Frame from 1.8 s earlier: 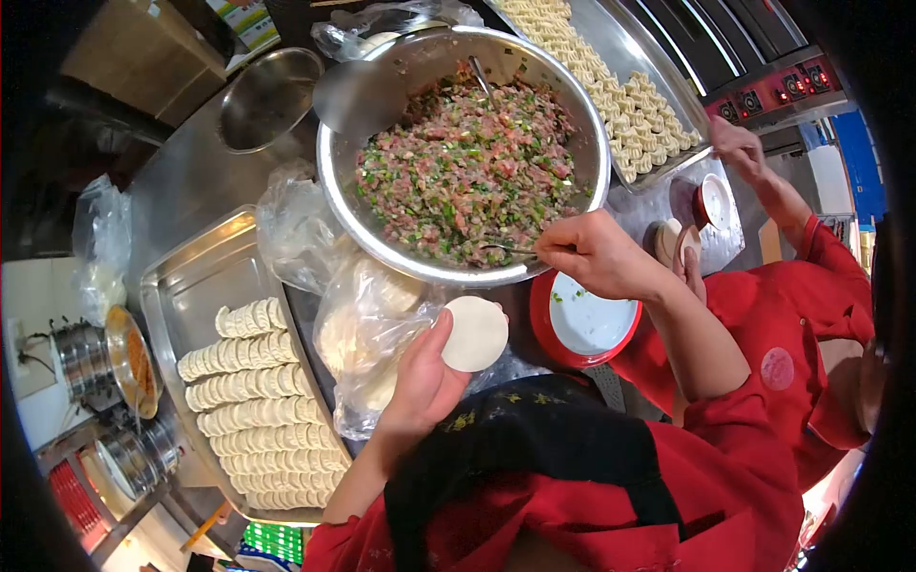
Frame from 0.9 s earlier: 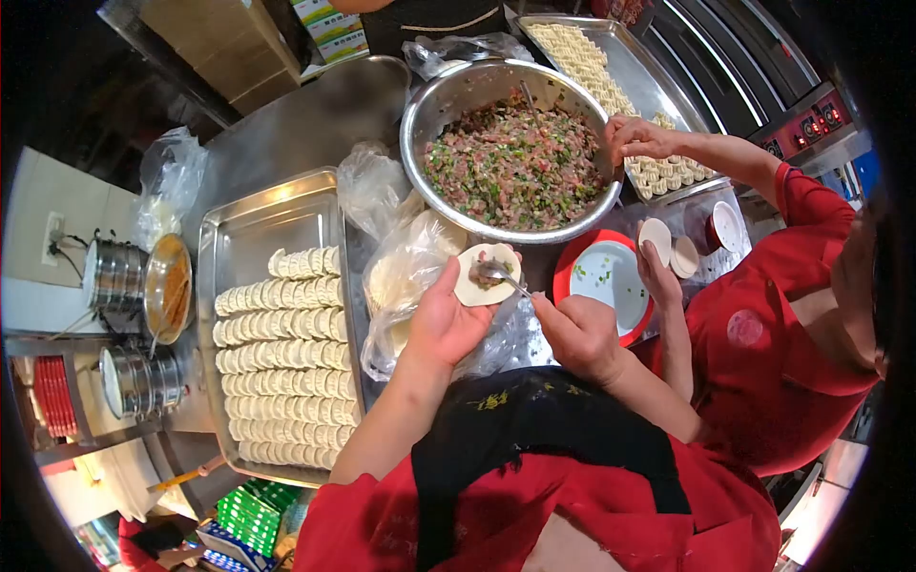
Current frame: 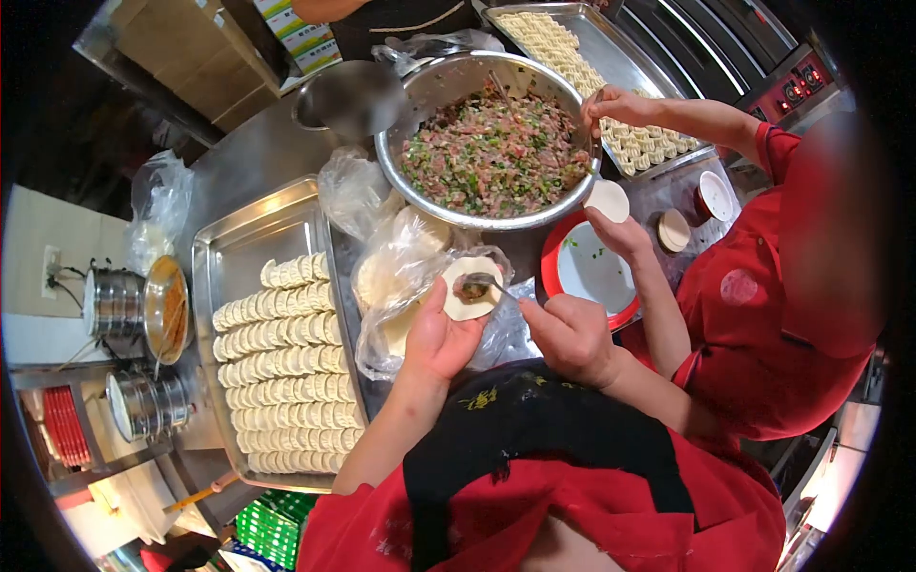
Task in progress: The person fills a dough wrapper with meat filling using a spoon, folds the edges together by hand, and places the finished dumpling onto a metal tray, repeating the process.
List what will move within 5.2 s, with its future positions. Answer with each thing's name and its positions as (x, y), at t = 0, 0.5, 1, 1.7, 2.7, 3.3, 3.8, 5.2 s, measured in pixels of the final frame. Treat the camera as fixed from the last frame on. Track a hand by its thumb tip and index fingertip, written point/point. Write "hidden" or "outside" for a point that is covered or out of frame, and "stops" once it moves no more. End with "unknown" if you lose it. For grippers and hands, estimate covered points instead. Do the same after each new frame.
metal spoon: (495, 286) (495, 186) (500, 202) (497, 269) (621, 289) (580, 293) (523, 274) (576, 228)
round dumpling wrapper: (471, 287) (476, 272) (472, 262) hidden (521, 306) (523, 295) (490, 316) (487, 301)
left hand: (436, 273)/(471, 258) (444, 254)/(478, 249) (441, 244)/(473, 241) unknown
right hand: (538, 323)/(526, 305) (519, 205)/(520, 199) (522, 194)/(515, 195) (544, 297)/(530, 281) (630, 313)/(634, 300) (619, 322)/(615, 311) (570, 293)/(564, 283) (611, 239)/(605, 231)

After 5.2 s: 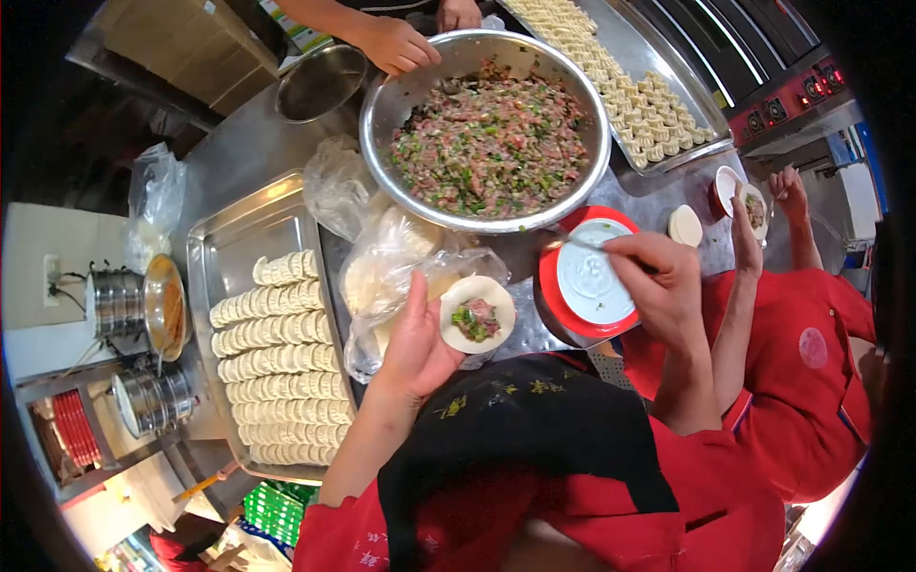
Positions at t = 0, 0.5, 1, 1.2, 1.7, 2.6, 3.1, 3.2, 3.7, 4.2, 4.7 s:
metal spoon: (575, 242) (527, 214) (538, 214) stops
round dumpling wrapper: (475, 315) (435, 308) (414, 286) (412, 291) (413, 373) (459, 407) (453, 378) (454, 372) (450, 368) (461, 398) (474, 428)
left hand: (411, 273)/(485, 278) (370, 289)/(435, 272) (333, 299)/(404, 254) (331, 313)/(408, 261) (400, 378)/(412, 346) (473, 426)/(455, 400) (476, 388)/(461, 366) (475, 380)/(462, 361) (457, 379)/(450, 362) (472, 410)/(457, 393) (478, 441)/(467, 429)
right hand: (613, 259)/(607, 248) (539, 204)/(544, 203) (468, 321)/(464, 308) (460, 334)/(456, 321) (447, 370)/(444, 361) (505, 406)/(490, 376) (482, 377)/(466, 349) (477, 369)/(462, 346) (466, 364)/(447, 347) (476, 393)/(457, 379) (490, 416)/(473, 410)

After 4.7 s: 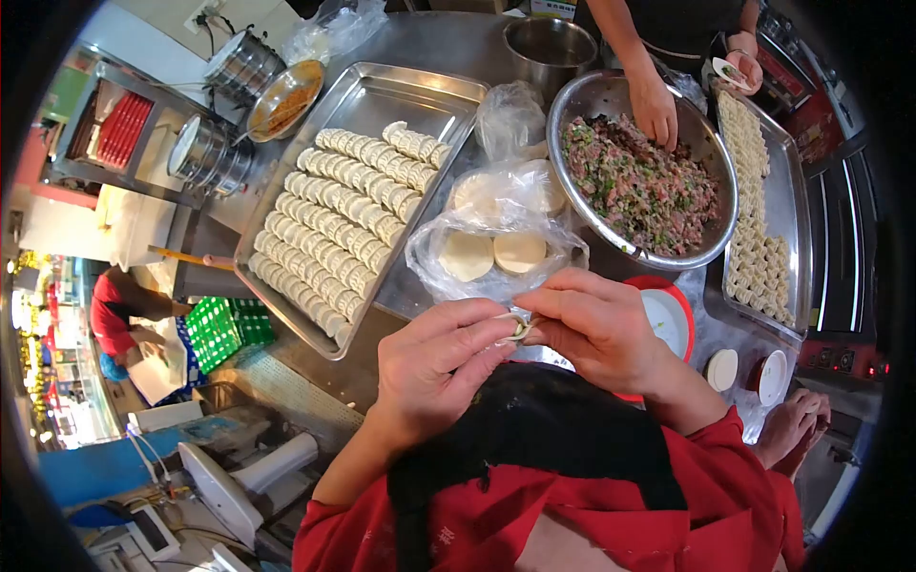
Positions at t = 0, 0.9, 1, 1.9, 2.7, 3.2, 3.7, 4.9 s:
round dumpling wrapper: (514, 329) (499, 320) (504, 317) (514, 324) (507, 336) (499, 337) (500, 332) (512, 356)
left hand: (503, 347)/(512, 322) (492, 338)/(495, 314) (496, 336)/(500, 315) (499, 342)/(506, 320) (499, 349)/(497, 337) (493, 345)/(492, 329) (488, 337)/(494, 324) (504, 355)/(508, 274)

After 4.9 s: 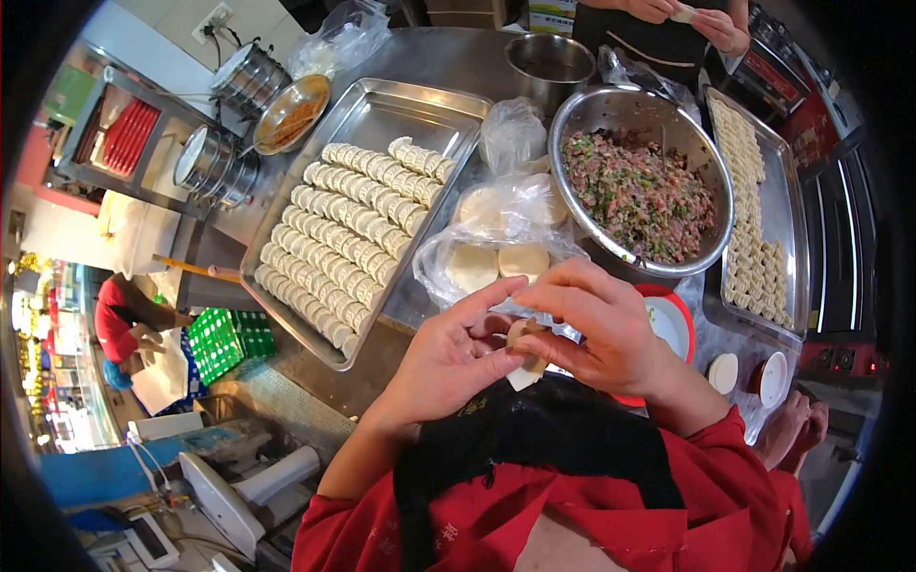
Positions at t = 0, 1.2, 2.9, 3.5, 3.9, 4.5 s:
round dumpling wrapper: (524, 355) (497, 310) (372, 138) (400, 146) (391, 142) (391, 142)
left hand: (514, 358)/(516, 281) (518, 330)/(534, 276) (373, 136)/(372, 125) (393, 139)/(401, 131) (397, 175)/(405, 162) (443, 260)/(456, 259)
right hand: (528, 327)/(537, 311) (527, 334)/(521, 312) (634, 206)/(637, 191) (536, 286)/(540, 280) (477, 292)/(477, 286) (492, 276)/(496, 273)

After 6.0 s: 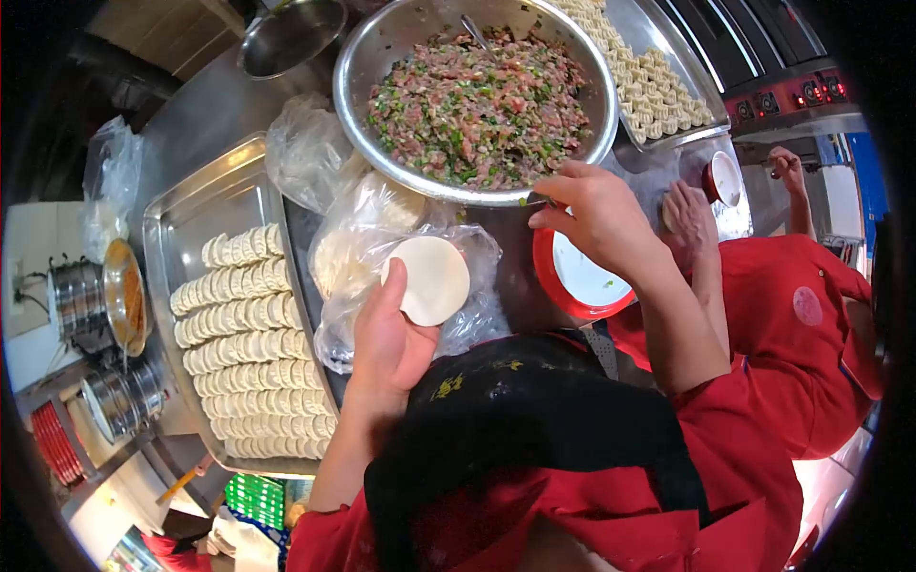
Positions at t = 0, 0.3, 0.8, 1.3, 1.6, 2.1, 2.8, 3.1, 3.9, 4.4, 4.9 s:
metal spoon: (535, 199) (529, 149) (555, 166) (509, 148) (512, 168) (518, 184) (506, 321) (520, 329) (626, 289) (522, 300) (424, 328)
round dumpling wrapper: (426, 280) (457, 274) (507, 241) (501, 234) (491, 231) (473, 239) (471, 294) (485, 314) (501, 298) (467, 323) (430, 359)
left hand: (389, 258)/(428, 245) (431, 248)/(458, 246) (485, 222)/(511, 215) (478, 214)/(503, 204) (468, 211)/(494, 200) (420, 215)/(473, 198) (409, 273)/(462, 250) (435, 289)/(490, 271) (455, 280)/(501, 263) (411, 308)/(458, 280) (337, 319)/(431, 296)
right hand: (548, 208)/(555, 198) (565, 156)/(570, 159) (585, 180)/(589, 182) (544, 160)/(542, 158) (546, 167)/(546, 172) (578, 196)/(572, 202) (574, 354)/(566, 347) (575, 368)/(572, 362) (639, 330)/(641, 319) (582, 323)/(575, 311) (493, 309)/(488, 309)

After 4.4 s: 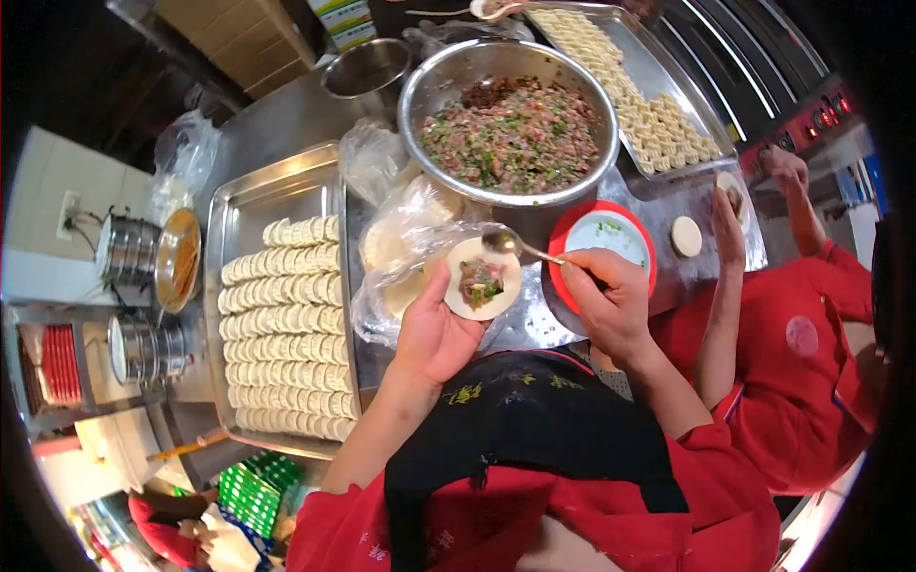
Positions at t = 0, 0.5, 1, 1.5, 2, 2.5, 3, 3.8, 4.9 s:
metal spoon: (522, 247) (446, 268) (505, 186) (510, 199) stops
round dumpling wrapper: (481, 279) (448, 305) (419, 267) (388, 259) (372, 326) (377, 413) (402, 394) (393, 385) (410, 377)
left hand: (437, 258)/(477, 243) (378, 261)/(455, 257) (355, 253)/(420, 236) (319, 262)/(380, 225) (323, 317)/(357, 281) (413, 414)/(389, 367) (422, 420)/(404, 388) (411, 391)/(397, 370) (418, 385)/(406, 363)
right hand: (571, 269)/(566, 260) (499, 252)/(496, 257) (521, 179)/(528, 181) (436, 267)/(449, 251) (404, 361)/(405, 353) (389, 395)/(389, 385) (454, 404)/(438, 360) (419, 377)/(413, 357) (438, 364)/(419, 347)

